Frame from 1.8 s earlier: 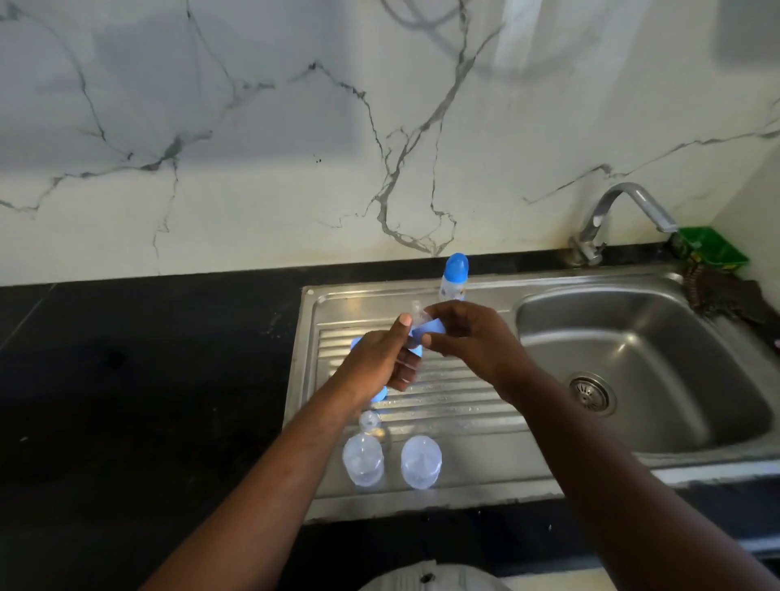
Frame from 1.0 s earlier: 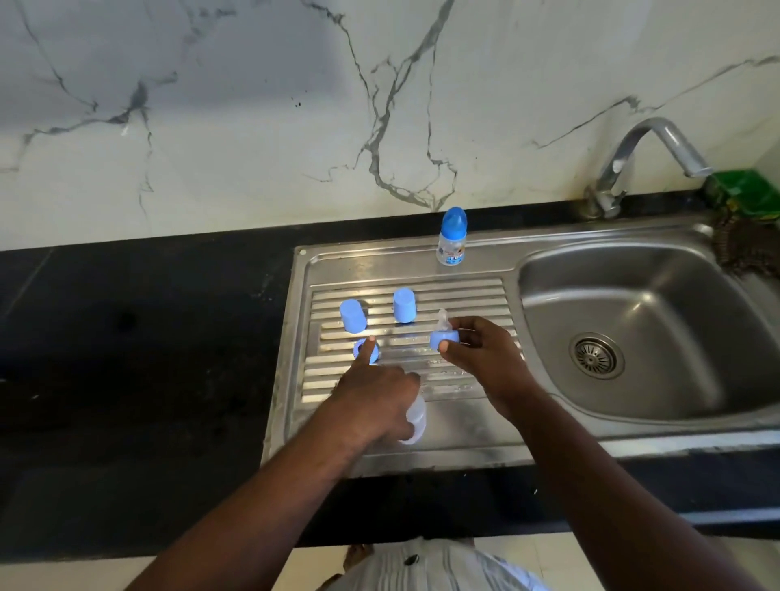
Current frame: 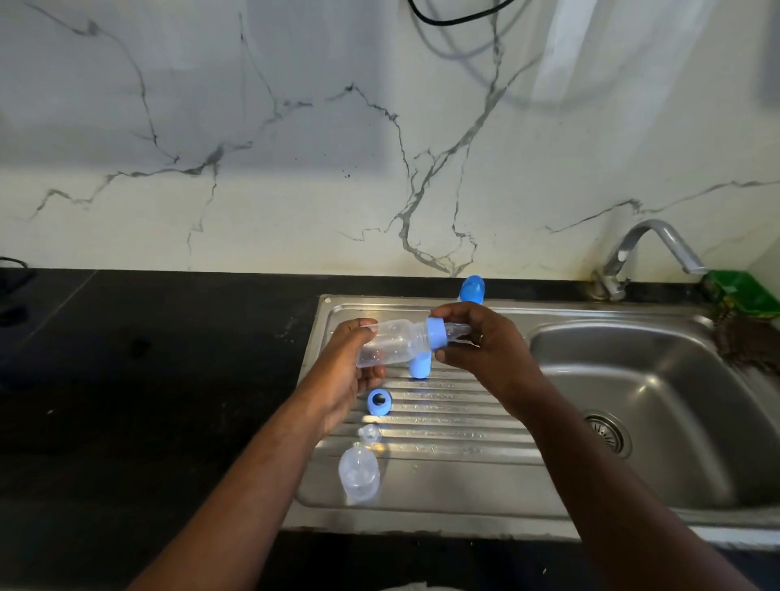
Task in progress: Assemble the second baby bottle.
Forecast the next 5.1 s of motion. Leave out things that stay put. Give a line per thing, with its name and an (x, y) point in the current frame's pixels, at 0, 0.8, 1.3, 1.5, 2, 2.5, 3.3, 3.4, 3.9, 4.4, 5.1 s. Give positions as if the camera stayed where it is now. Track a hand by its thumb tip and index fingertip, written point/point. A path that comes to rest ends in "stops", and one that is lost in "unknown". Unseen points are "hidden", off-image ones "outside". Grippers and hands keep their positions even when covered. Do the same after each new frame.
clear baby bottle body: (394, 342) (394, 333) (410, 335) (417, 333) (420, 336) (427, 298) (426, 311) (425, 311) (402, 305) (384, 306) (391, 305)
blue collar with clear teat: (438, 333) (435, 329) (451, 330) (458, 326) (451, 319) (433, 277) (429, 292) (430, 291) (409, 285) (390, 286) (409, 293)
light blue bottle cap: (420, 367) (420, 367) (420, 367) (420, 367) (420, 367) (420, 367) (420, 367) (420, 367) (420, 367) (420, 367) (439, 273)
left hand: (373, 328)/(382, 328) (382, 329)/(387, 315) (396, 329)/(400, 316) (404, 334)/(403, 314) (422, 340)/(406, 323) (376, 333)/(382, 323) (362, 342)/(370, 324) (368, 341)/(371, 324) (423, 318)/(395, 284) (406, 309)/(379, 288) (416, 317)/(395, 294)
right hand: (438, 358)/(436, 319) (432, 341)/(436, 323) (447, 353)/(444, 314) (455, 342)/(449, 318) (453, 332)/(453, 311) (432, 284)/(439, 269) (439, 296)/(437, 286) (434, 296)/(436, 284) (415, 277)/(421, 278) (409, 345)/(418, 326) (461, 283)/(448, 254)

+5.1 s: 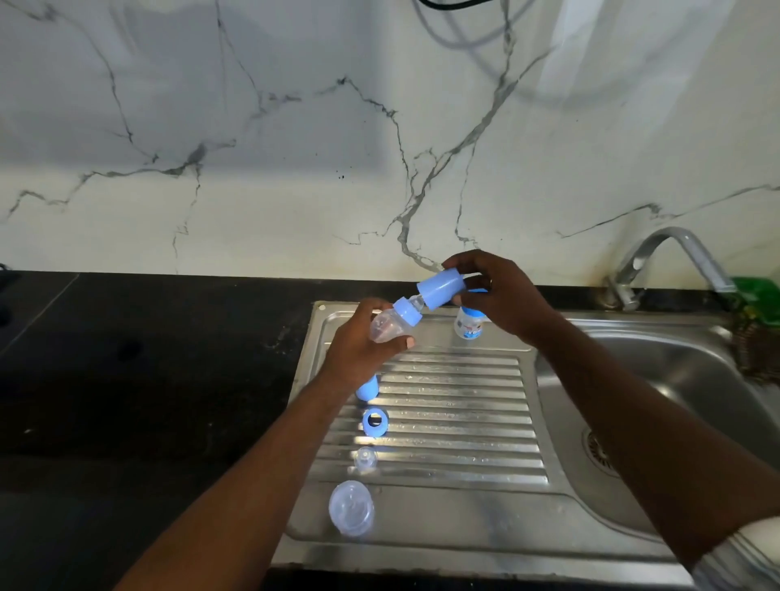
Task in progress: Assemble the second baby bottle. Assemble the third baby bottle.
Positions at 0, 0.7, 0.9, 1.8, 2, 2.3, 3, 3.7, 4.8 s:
clear baby bottle body: (388, 325) (405, 325) (419, 308) (427, 321) stops
blue bottle collar ring: (375, 422) (375, 422) (375, 422) (375, 422) (375, 422) (375, 422) (375, 422) (391, 405) (353, 389)
clear silicone teat: (366, 458) (366, 458) (366, 458) (366, 458) (366, 458) (366, 458) (366, 458) (440, 410) hidden
light blue bottle cap: (440, 289) (443, 307) (447, 274) (434, 290) stops
left hand: (414, 340)/(392, 311) (430, 345)/(414, 310) (442, 321)/(419, 291) (352, 342)/(350, 328) (350, 346)/(345, 327) (338, 362)/(330, 340) (345, 426)/(350, 397) (383, 405)/(389, 391) (343, 403)/(342, 376)
right hand: (464, 302)/(450, 270) (458, 313)/(450, 287) (440, 301)/(442, 272) (427, 315)/(439, 299) (428, 319)/(442, 299) (450, 315)/(455, 311) (373, 461)/(361, 455) (432, 415)/(441, 406) (360, 392)/(350, 373)

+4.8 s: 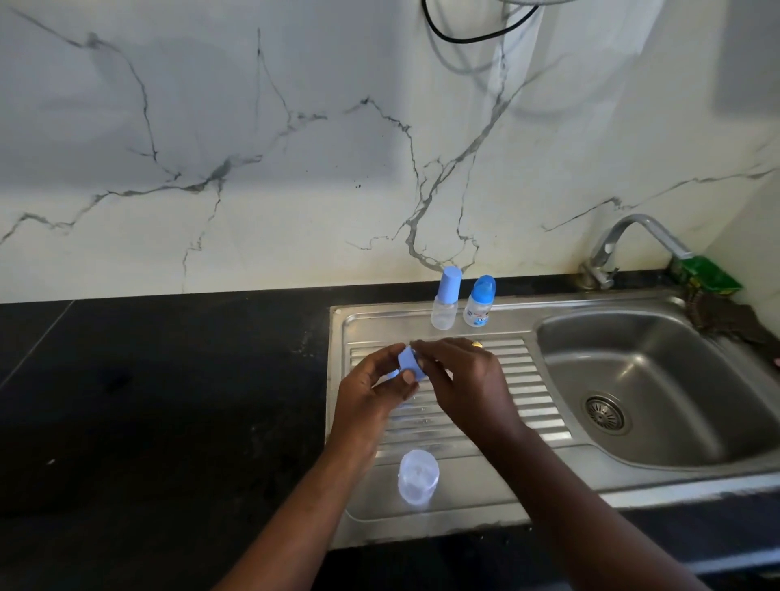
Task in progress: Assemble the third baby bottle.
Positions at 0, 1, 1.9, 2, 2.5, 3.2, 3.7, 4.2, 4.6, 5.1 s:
blue bottle collar ring: (411, 363) (448, 360) (484, 349) (484, 355) (472, 341) (472, 352) (469, 334) (474, 325) (483, 332) (485, 323)
clear silicone teat: hidden hidden (464, 357) (464, 362) (468, 341) (475, 335) (481, 331) (486, 320) (494, 327) (498, 328)
left hand: (417, 369)/(406, 349) (442, 368)/(441, 364) (461, 348)/(460, 355) (464, 354)/(462, 359) (466, 338)/(474, 345) (472, 331)/(481, 340) (489, 340)/(462, 314) (495, 335)/(475, 308) (497, 333)/(490, 313) (501, 322)/(493, 314)
right hand: (428, 358)/(419, 342) (455, 379)/(458, 349) (484, 368)/(481, 339) (486, 375)/(480, 346) (485, 350)/(474, 320) (491, 338)/(487, 335) (494, 338)/(489, 322) (498, 332)/(491, 307) (506, 328)/(499, 316) (511, 325)/(507, 303)

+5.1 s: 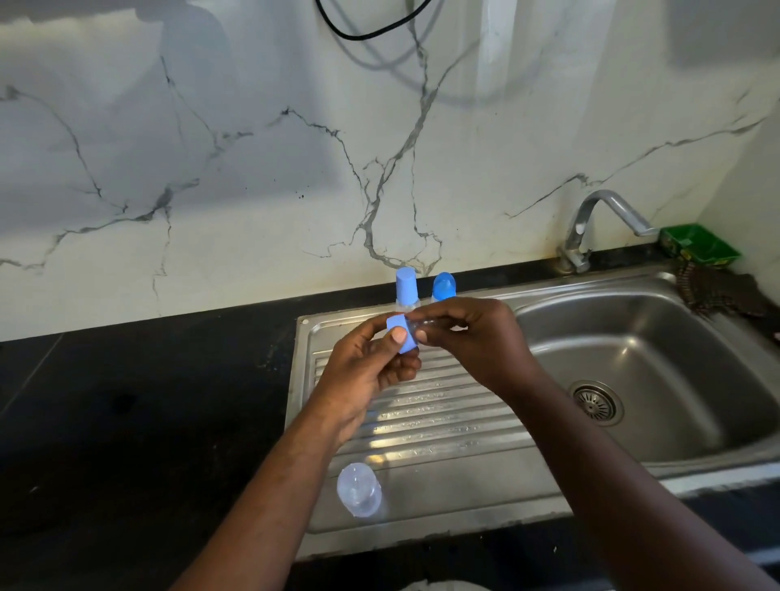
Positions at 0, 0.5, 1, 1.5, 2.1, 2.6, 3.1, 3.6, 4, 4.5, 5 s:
clear baby bottle body: (358, 489) (358, 489) (358, 489) (358, 489) (358, 489) (358, 489) (358, 489) (352, 447) (329, 403) (319, 400) (318, 399)
blue bottle collar ring: (400, 333) (407, 348) (428, 351) (395, 347) (359, 341) (341, 349) (380, 372) (398, 401) (378, 383) (345, 393) (353, 391)
clear silicone teat: (419, 335) (425, 335) (437, 341) (392, 327) (359, 322) (351, 334) (396, 362) (397, 372) (398, 381) (368, 387) (373, 380)
left hand: (403, 333)/(409, 322) (391, 321)/(427, 358) (437, 348)/(433, 340) (381, 337)/(407, 348) (341, 327)/(369, 336) (320, 329)/(351, 350) (339, 418)/(346, 399) (357, 450)/(348, 425) (304, 392)/(316, 387) (294, 387)/(310, 386) (294, 387)/(304, 381)
right hand: (420, 333)/(414, 311) (429, 346)/(416, 318) (442, 333)/(439, 334) (447, 315)/(430, 312) (358, 319)/(350, 299) (347, 337)/(343, 331) (387, 362)/(392, 365) (410, 401)/(393, 384) (385, 400)/(381, 361) (356, 415)/(345, 375) (352, 389)/(356, 389)

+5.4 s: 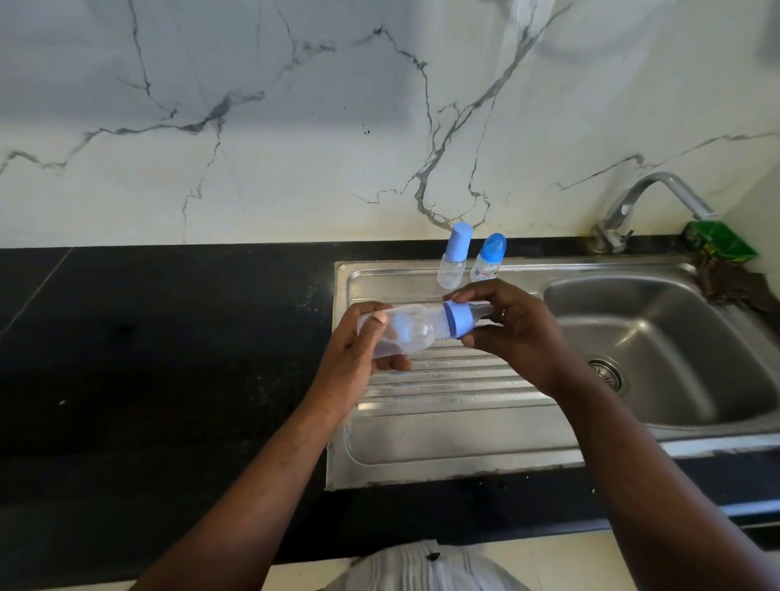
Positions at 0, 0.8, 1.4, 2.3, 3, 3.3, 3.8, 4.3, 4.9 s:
clear baby bottle body: (405, 329) (412, 321) (436, 318) (377, 349) (375, 336) (408, 332) (438, 337) (436, 339) (421, 346)
blue bottle collar ring: (458, 318) (454, 313) (476, 311) (380, 321) (394, 312) (432, 312) hidden hidden hidden
clear silicone teat: (483, 312) (480, 308) (500, 307) (383, 302) (404, 295) (443, 304) hidden hidden hidden
light blue bottle cap: (402, 328) hidden hidden (407, 323) (445, 288) (464, 290) (475, 307) (462, 309) (429, 299)
left hand: (384, 316)/(393, 314) (399, 305)/(402, 304) (431, 306)/(425, 297) (399, 346)/(372, 342) (390, 333)/(378, 319) (421, 330)/(411, 312) (450, 338)/(438, 320) (461, 336)/(434, 315) (435, 328)/(408, 319)
right hand: (460, 344)/(455, 304) (455, 333)/(452, 296) (474, 324)/(467, 304) (412, 331)/(404, 299) (459, 295)/(454, 272) (476, 300)/(469, 269) (492, 311)/(479, 274) (470, 308)/(464, 276) (461, 259)/(469, 243)

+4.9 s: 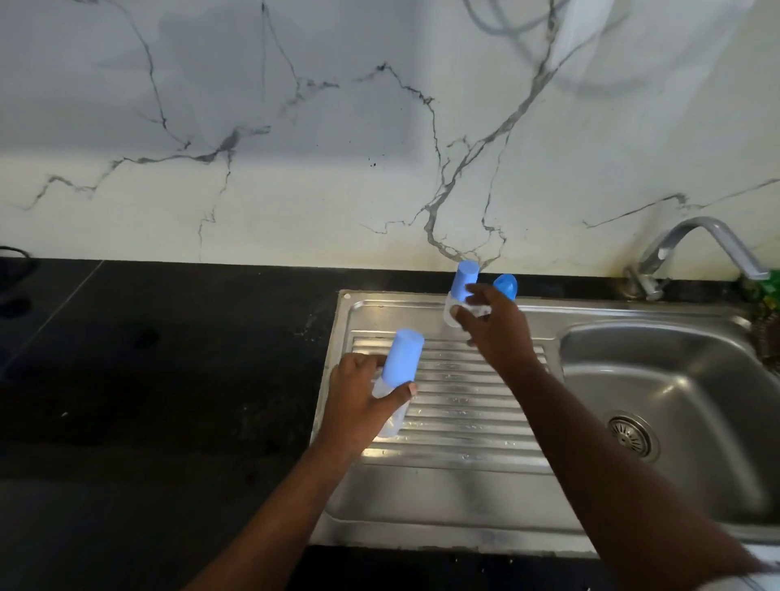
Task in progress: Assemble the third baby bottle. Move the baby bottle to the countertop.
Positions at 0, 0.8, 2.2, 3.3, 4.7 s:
clear baby bottle body: (455, 311) (423, 326) (123, 500) (136, 496) (136, 496)
clear baby bottle body: (390, 408) (280, 420) (72, 501) stops
light blue bottle cap: (464, 279) (429, 293) (84, 476) stops
light blue bottle cap: (403, 357) (246, 397) (19, 479) stops
printed baby bottle with blue domed cap: (503, 289) (503, 289) (503, 289) (490, 299) (230, 451)
left hand: (412, 385)/(390, 369) (283, 415)/(256, 404) (70, 500)/(49, 468) (324, 464)/(330, 458) (166, 553)/(166, 542)
right hand: (453, 308)/(465, 289) (425, 303)/(438, 279) (85, 499)/(90, 449) (498, 306)/(512, 273) (175, 499)/(168, 453)

